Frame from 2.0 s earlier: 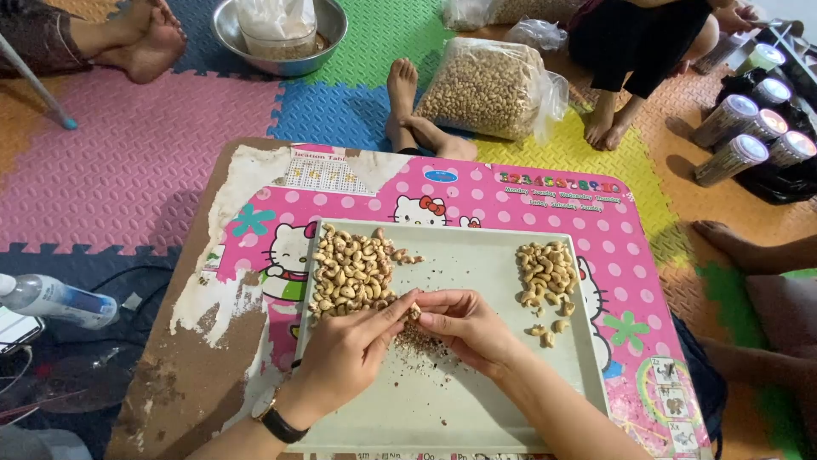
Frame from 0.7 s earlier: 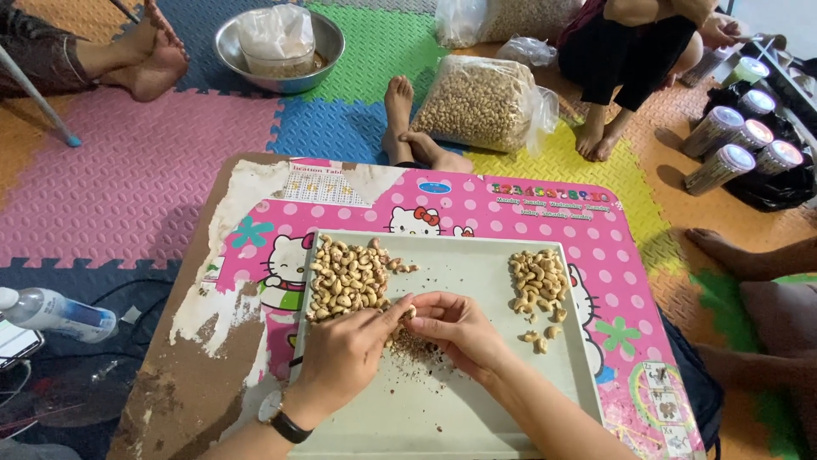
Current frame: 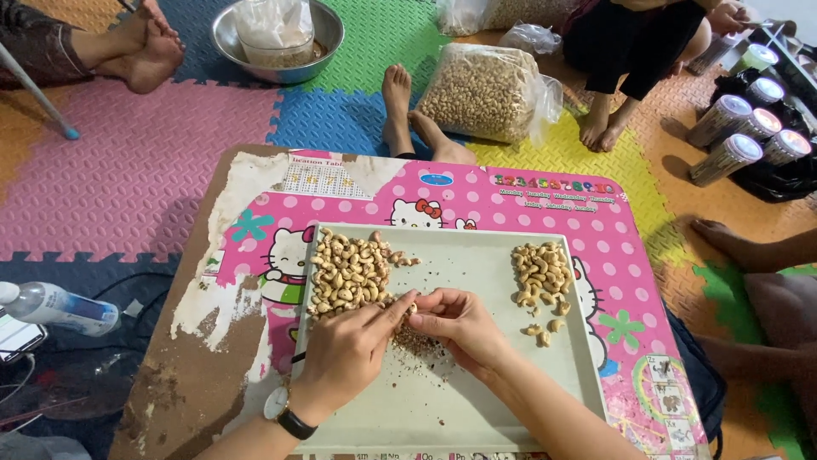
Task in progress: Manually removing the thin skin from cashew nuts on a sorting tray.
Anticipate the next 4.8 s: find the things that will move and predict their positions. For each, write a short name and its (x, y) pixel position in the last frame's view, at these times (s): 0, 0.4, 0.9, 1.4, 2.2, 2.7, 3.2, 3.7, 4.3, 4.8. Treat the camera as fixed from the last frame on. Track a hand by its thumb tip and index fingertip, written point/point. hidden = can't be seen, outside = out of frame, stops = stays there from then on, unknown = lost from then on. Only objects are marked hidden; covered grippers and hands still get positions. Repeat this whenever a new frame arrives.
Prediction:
right hand: (418, 323)/(419, 309) (416, 328)/(414, 311) (414, 326)/(414, 308) (422, 317)/(412, 305) (425, 310)/(413, 293) (420, 321)/(421, 304) (419, 323)/(419, 306) (416, 326)/(419, 310) (417, 327)/(421, 302) (416, 329)/(421, 301)

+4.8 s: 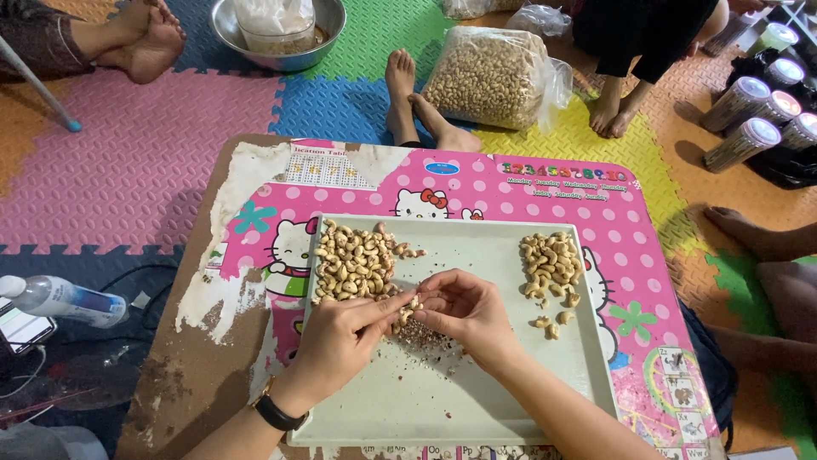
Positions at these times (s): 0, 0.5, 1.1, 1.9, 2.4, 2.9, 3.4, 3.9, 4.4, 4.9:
left hand: (383, 323)/(415, 293) (389, 324)/(414, 292) (386, 319)/(414, 292) (395, 317)/(395, 308) (396, 323)/(394, 315) (394, 311)/(390, 304) (397, 315)/(395, 307) (393, 313)/(396, 305) (388, 307)/(384, 293) (388, 318)/(408, 285)
right hand: (422, 320)/(427, 291) (419, 322)/(425, 292) (419, 321)/(423, 293) (431, 302)/(421, 287) (430, 306)/(418, 294) (430, 305)/(417, 297) (429, 305)/(417, 297) (429, 299)/(418, 290) (414, 323)/(416, 306) (416, 320)/(413, 291)

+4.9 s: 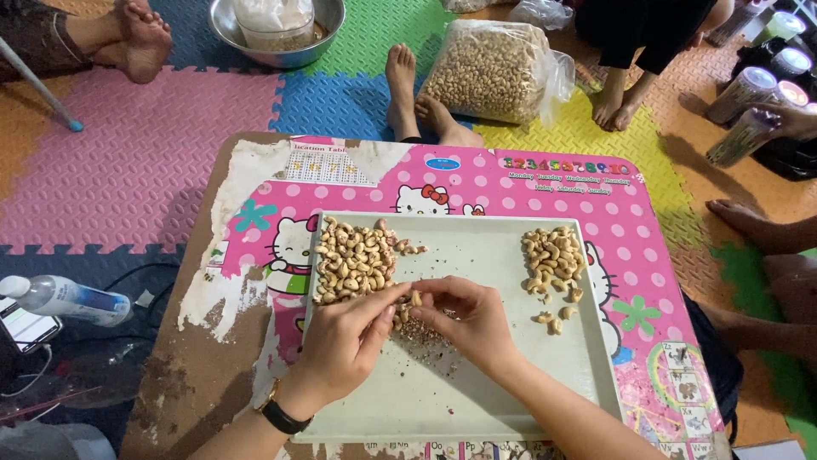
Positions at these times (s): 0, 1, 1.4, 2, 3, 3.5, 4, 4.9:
small black-handled peeling knife: (375, 316) (361, 305) (357, 311) (339, 304) (379, 329) (381, 322) (382, 327) (380, 320)
cashew nut: hidden hidden hidden (383, 280) (428, 314) (427, 315) (426, 316) (419, 308)
left hand: (387, 316)/(407, 283) (374, 305)/(379, 278) (380, 307)/(366, 321) (356, 299)/(370, 278) (399, 331)/(423, 292) (390, 323)/(421, 292) (402, 328)/(423, 292) (392, 321)/(408, 286)
right hand: (415, 318)/(412, 289) (517, 289)/(491, 270) (395, 291)/(389, 284) (384, 292)/(377, 277) (435, 306)/(424, 306) (435, 306)/(425, 306) (432, 308)/(420, 306) (433, 316)/(425, 297)

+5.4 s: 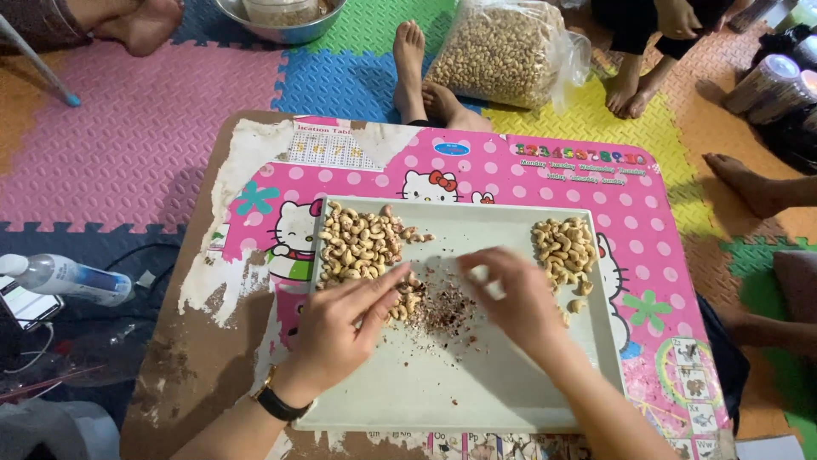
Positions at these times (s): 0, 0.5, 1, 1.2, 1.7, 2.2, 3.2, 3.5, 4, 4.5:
small black-handled peeling knife: (379, 295) (374, 284) (358, 299) (353, 294) (350, 272) (389, 310) (383, 315) (384, 313) stops
cashew nut: hidden hidden hidden (416, 292) (473, 249) (443, 287) (431, 302) (429, 302) (434, 295) (434, 293)
left hand: (391, 297)/(408, 268) (377, 288)/(395, 252) (374, 297)/(394, 262) (373, 290)/(390, 257) (426, 310)/(443, 303) (412, 314)/(433, 271) (397, 311)/(428, 277) (396, 305)/(429, 280) (404, 313)/(436, 281) (399, 313)/(436, 286)
right hand: (469, 278)/(460, 264) (439, 317)/(427, 306) (402, 309)/(398, 299) (419, 304)/(417, 288) (480, 257)/(475, 238) (454, 299)/(441, 275) (441, 308)/(432, 288) (440, 310)/(430, 289) (443, 305)/(433, 283) (443, 307)/(437, 287)

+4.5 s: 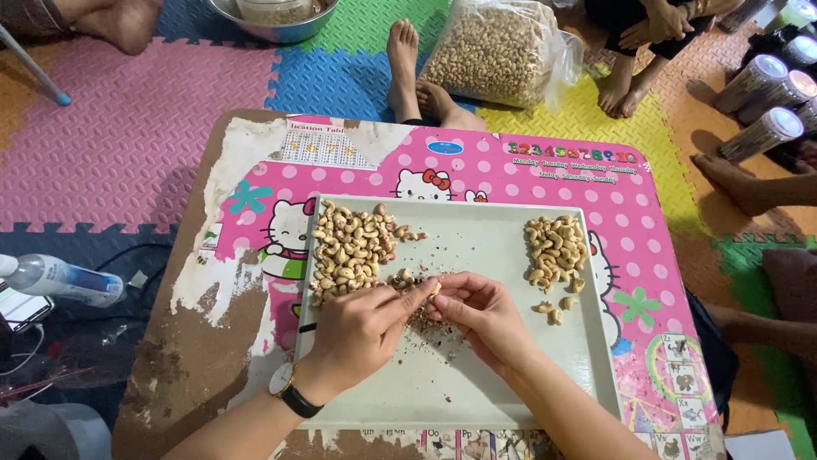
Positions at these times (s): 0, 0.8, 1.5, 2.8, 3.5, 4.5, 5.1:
small black-handled peeling knife: (387, 305) (386, 308) (386, 305) (378, 327) (377, 330) (389, 307) (389, 308)
cashew nut: hidden hidden hidden hidden (389, 245) (431, 287) (432, 289)
left hand: (400, 309)/(436, 282) (402, 307)/(432, 280) (395, 307)/(433, 281) (417, 333)/(411, 335) (425, 343)/(413, 339) (409, 307)/(432, 268) (406, 309)/(434, 268)
right hand: (443, 303)/(437, 284) (444, 297)/(432, 285) (441, 297)/(430, 289) (388, 260)/(388, 248) (398, 250)/(393, 243) (442, 285)/(427, 271) (443, 287)/(432, 277)

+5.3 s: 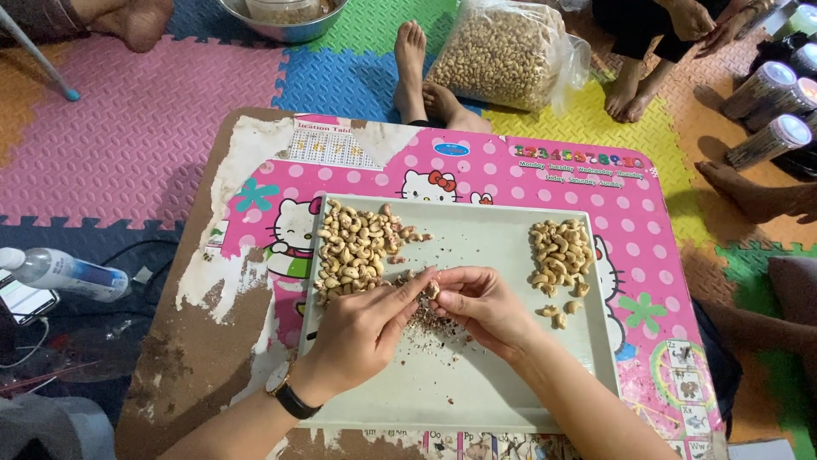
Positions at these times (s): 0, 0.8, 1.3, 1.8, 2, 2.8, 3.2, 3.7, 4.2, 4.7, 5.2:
left hand: (409, 305)/(432, 268) (396, 304)/(429, 265) (394, 298)/(428, 265) (391, 296)/(428, 266) (391, 293)/(429, 267) (398, 300)/(430, 265) (393, 295)/(427, 266) (401, 301)/(430, 264) (391, 300)/(426, 266) stops

